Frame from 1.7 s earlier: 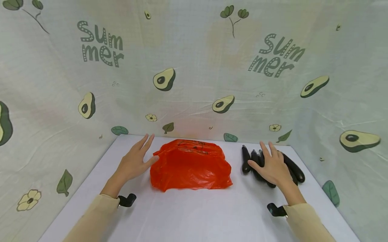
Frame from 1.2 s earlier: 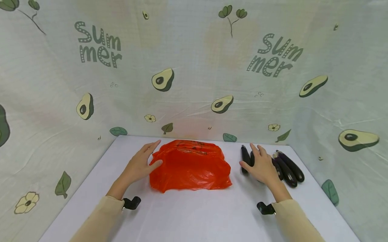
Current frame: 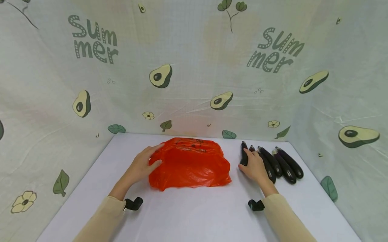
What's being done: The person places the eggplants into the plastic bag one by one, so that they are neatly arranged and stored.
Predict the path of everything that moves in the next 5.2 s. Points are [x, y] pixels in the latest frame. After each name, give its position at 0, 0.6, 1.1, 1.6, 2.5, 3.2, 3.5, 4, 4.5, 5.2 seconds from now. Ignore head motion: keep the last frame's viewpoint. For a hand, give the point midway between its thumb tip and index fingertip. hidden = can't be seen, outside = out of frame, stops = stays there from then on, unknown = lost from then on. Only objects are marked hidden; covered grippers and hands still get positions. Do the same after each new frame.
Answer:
red plastic bag: [190, 164] [190, 164] [191, 165] [191, 166] [191, 166] [192, 165] [193, 165] [195, 160] stops
dark purple eggplant: [244, 155] [238, 155] [235, 155] [235, 155] [234, 154] [235, 154] [236, 153] [244, 146] [236, 153] [222, 162]
left hand: [162, 155] [162, 156] [162, 158] [162, 160] [163, 159] [163, 157] [164, 157] [169, 153] [173, 152] [174, 153]
right hand: [244, 159] [244, 163] [243, 163] [242, 163] [240, 162] [243, 161] [244, 159] [254, 154] [248, 165] [231, 172]

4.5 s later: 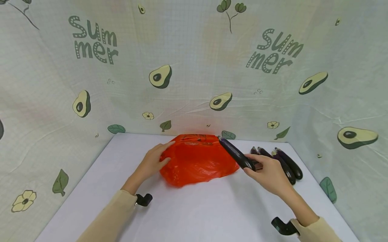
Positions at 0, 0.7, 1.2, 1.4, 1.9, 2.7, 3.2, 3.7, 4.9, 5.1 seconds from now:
dark purple eggplant: [235, 154] [221, 163] [217, 165] [217, 162] [214, 157] [217, 155] [217, 155] stops
dark purple eggplant: [255, 153] [255, 153] [255, 153] [255, 153] [255, 153] [255, 153] [255, 153] [255, 153] [250, 160] [250, 161]
right hand: [247, 166] [230, 173] [225, 173] [224, 170] [220, 163] [225, 161] [224, 160] [244, 160] [255, 168] [256, 169]

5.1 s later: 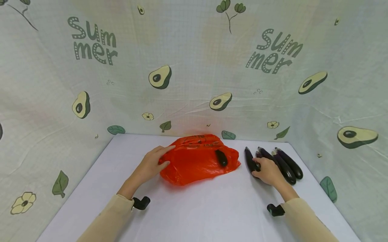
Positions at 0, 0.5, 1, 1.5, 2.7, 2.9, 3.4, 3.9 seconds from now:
dark purple eggplant: [250, 161] [248, 162] [246, 162] [245, 161] [249, 154] [243, 160] [232, 168] [223, 165]
right hand: [256, 169] [254, 171] [253, 171] [252, 170] [258, 165] [255, 170] [241, 177] [229, 173]

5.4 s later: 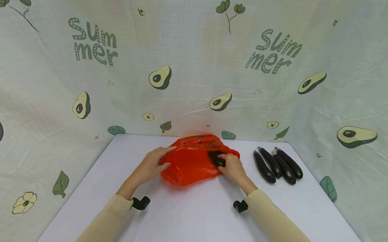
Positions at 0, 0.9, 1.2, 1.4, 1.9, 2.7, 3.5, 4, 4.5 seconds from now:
dark purple eggplant: [264, 167] [264, 167] [264, 167] [264, 166] [264, 165] [261, 165] [261, 164] [257, 158] [250, 158]
right hand: [220, 163] [242, 164] [264, 165] [268, 168] [269, 174] [270, 175] [271, 174] [268, 170] [262, 171]

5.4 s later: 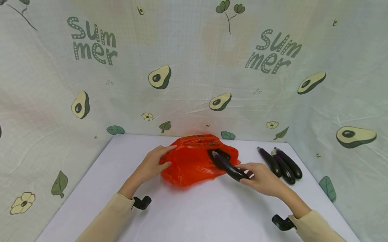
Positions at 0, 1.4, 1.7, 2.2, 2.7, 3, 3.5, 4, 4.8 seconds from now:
dark purple eggplant: [229, 167] [207, 160] stops
dark purple eggplant: [270, 161] [270, 161] [270, 161] [270, 161] [270, 161] [270, 160] [269, 159] [265, 160] [261, 160]
right hand: [239, 177] [214, 167] [214, 166] [219, 166] [261, 160] [276, 163] [276, 168] [275, 170] [272, 170]

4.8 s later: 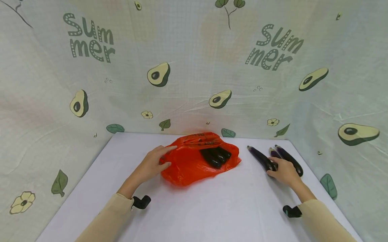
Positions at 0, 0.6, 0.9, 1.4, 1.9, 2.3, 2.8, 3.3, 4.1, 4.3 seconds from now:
dark purple eggplant: [262, 159] [261, 158] [261, 152] [251, 154] [235, 160] [225, 163] [212, 159] [205, 158] [202, 159] [202, 160]
right hand: [272, 167] [272, 167] [272, 163] [262, 165] [246, 171] [233, 172] [220, 166] [211, 166] [205, 166] [204, 165]

